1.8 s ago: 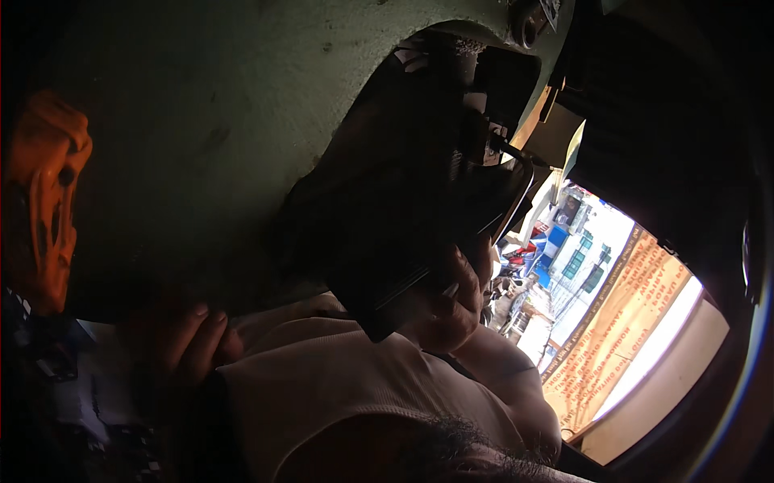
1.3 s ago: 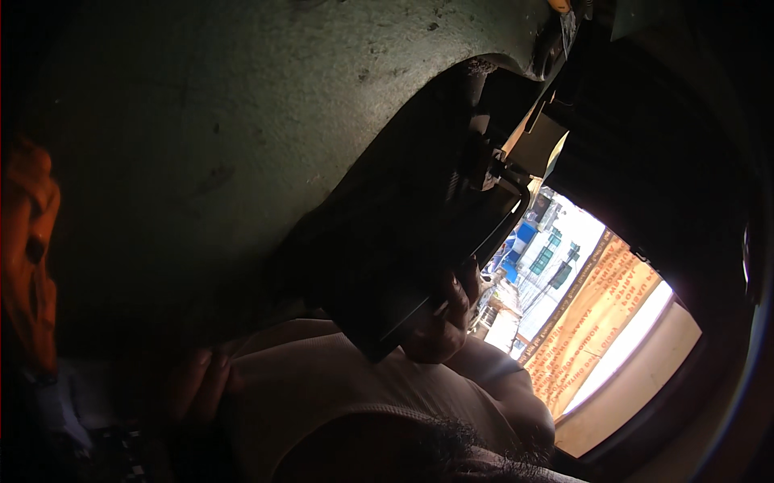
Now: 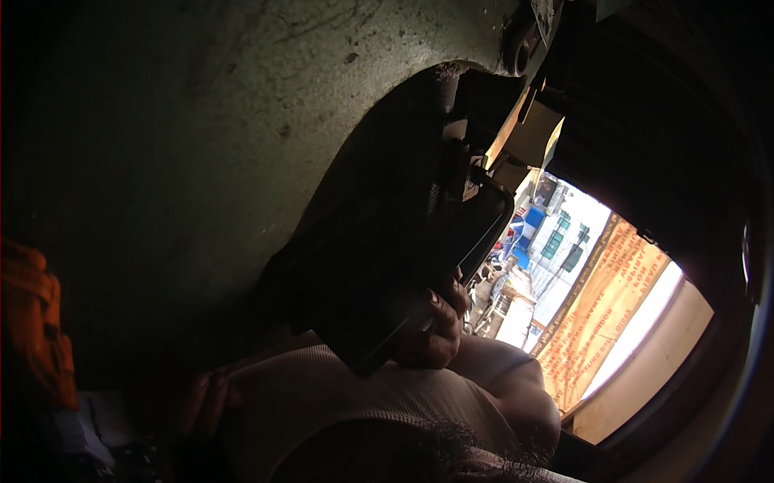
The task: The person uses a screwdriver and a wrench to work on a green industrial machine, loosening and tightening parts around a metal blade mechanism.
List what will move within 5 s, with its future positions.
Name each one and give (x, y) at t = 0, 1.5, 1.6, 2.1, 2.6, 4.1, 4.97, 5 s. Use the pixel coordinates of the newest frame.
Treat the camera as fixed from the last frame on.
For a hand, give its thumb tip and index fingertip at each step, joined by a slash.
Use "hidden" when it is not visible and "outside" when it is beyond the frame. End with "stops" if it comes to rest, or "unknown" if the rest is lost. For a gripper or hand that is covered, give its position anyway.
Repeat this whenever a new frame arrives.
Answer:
long metal hex key: (496, 231) (494, 232) (492, 233) (497, 234) (500, 232) (484, 252) (497, 221) (498, 220)
left hand: (239, 401)/(215, 386) (238, 402)/(213, 383) (222, 377)/(198, 366) (233, 391)/(208, 374) (222, 389)/(212, 384) (207, 337)/(206, 335) (189, 318)/(187, 317) (188, 319)/(186, 318)
right hand: (379, 335)/(387, 328) (377, 339)/(380, 334) (377, 337)/(377, 332) (382, 334)/(385, 328) (375, 333)/(389, 326) (395, 309)/(424, 289) (448, 269)/(467, 236) (454, 267)/(475, 236)

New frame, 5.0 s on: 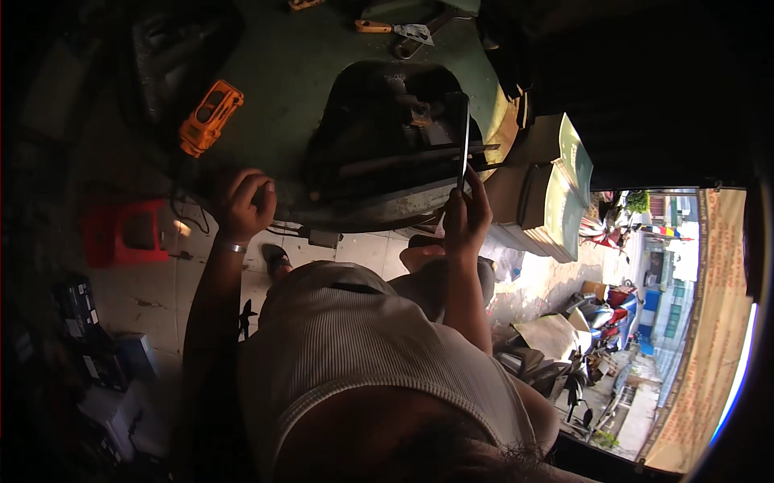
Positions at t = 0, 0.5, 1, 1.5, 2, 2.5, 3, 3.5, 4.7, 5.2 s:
long metal hex key: (464, 142) (452, 143) (442, 144) (442, 141) (424, 151) (429, 156) (426, 165) (424, 164) (428, 149) (520, 76)
left hand: (267, 182)/(267, 181) (269, 179)/(266, 180) (389, 96)/(395, 84) (423, 106)/(429, 101) (414, 103)/(421, 98) (458, 122)/(437, 120) (452, 131)/(426, 124) (462, 135)/(429, 125) (300, 146)/(296, 139) (278, 168)/(265, 151)
right hand: (455, 192)/(463, 168) (462, 188)/(464, 163) (441, 190)/(448, 163) (447, 185)/(452, 159) (419, 203)/(442, 163) (401, 223)/(410, 179) (407, 271)/(387, 247) (403, 248)/(393, 244) (428, 193)/(409, 189) (481, 114)/(463, 117)

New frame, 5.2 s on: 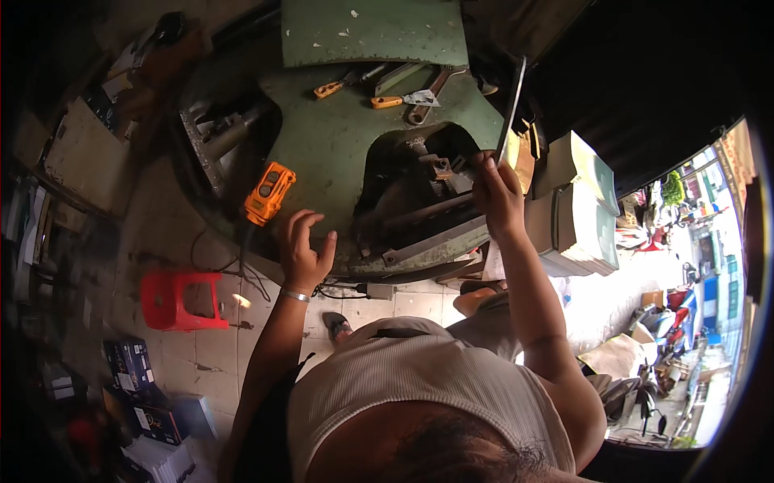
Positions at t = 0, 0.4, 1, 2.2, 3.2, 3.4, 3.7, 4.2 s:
long metal hex key: (510, 114) (436, 93) (414, 85) hidden hidden hidden hidden hidden
orange push-button pendant control: (270, 193) (270, 193) (270, 193) (284, 303) (308, 352) (303, 350) (299, 359) (289, 359)
left hand: (333, 232)/(320, 218) (332, 230)/(322, 220) (330, 230)/(324, 221) (286, 286)/(270, 270) (321, 349)/(307, 339) (311, 329)/(300, 335) (311, 344)/(298, 344) (297, 339)/(284, 343)
right hand: (488, 156)/(476, 163) (424, 111)/(422, 114) (413, 93)/(418, 77) (519, 252)/(519, 239) (488, 275)/(489, 254) (485, 277)/(486, 257) (478, 280)/(481, 259) (466, 280)/(468, 258)

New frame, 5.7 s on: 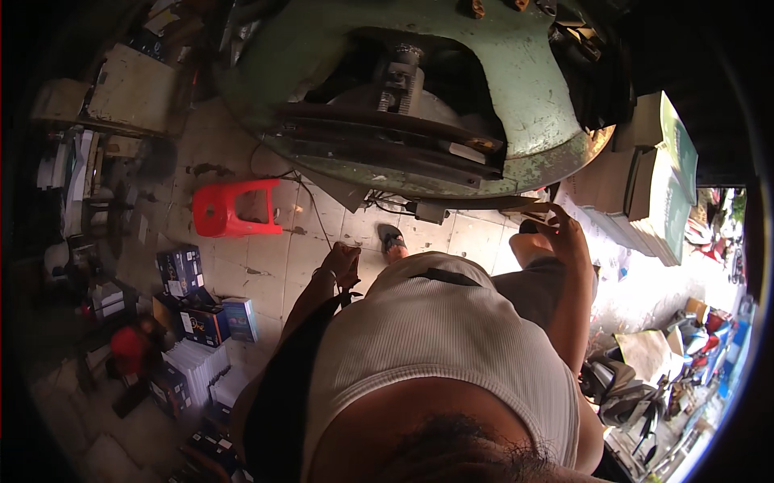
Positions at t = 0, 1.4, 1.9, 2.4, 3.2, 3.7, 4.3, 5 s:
orange push-button pendant control: (347, 268) (345, 274) (342, 273) (339, 273) (334, 273) (328, 273) (323, 272) (322, 270)
left hand: (357, 251)/(347, 253) (364, 260)/(349, 259) (353, 255)/(340, 255) (353, 256)/(338, 253) (346, 258)/(333, 257) (340, 259)/(328, 255) (334, 258)/(322, 255) (332, 256)/(320, 253)
right hand: (541, 227)/(548, 205) (531, 236)/(536, 218) (525, 237)/(527, 216) (525, 238)/(531, 213) (513, 241)/(518, 218) (498, 242)/(503, 220) (486, 242)/(494, 220) (478, 239)/(486, 216)

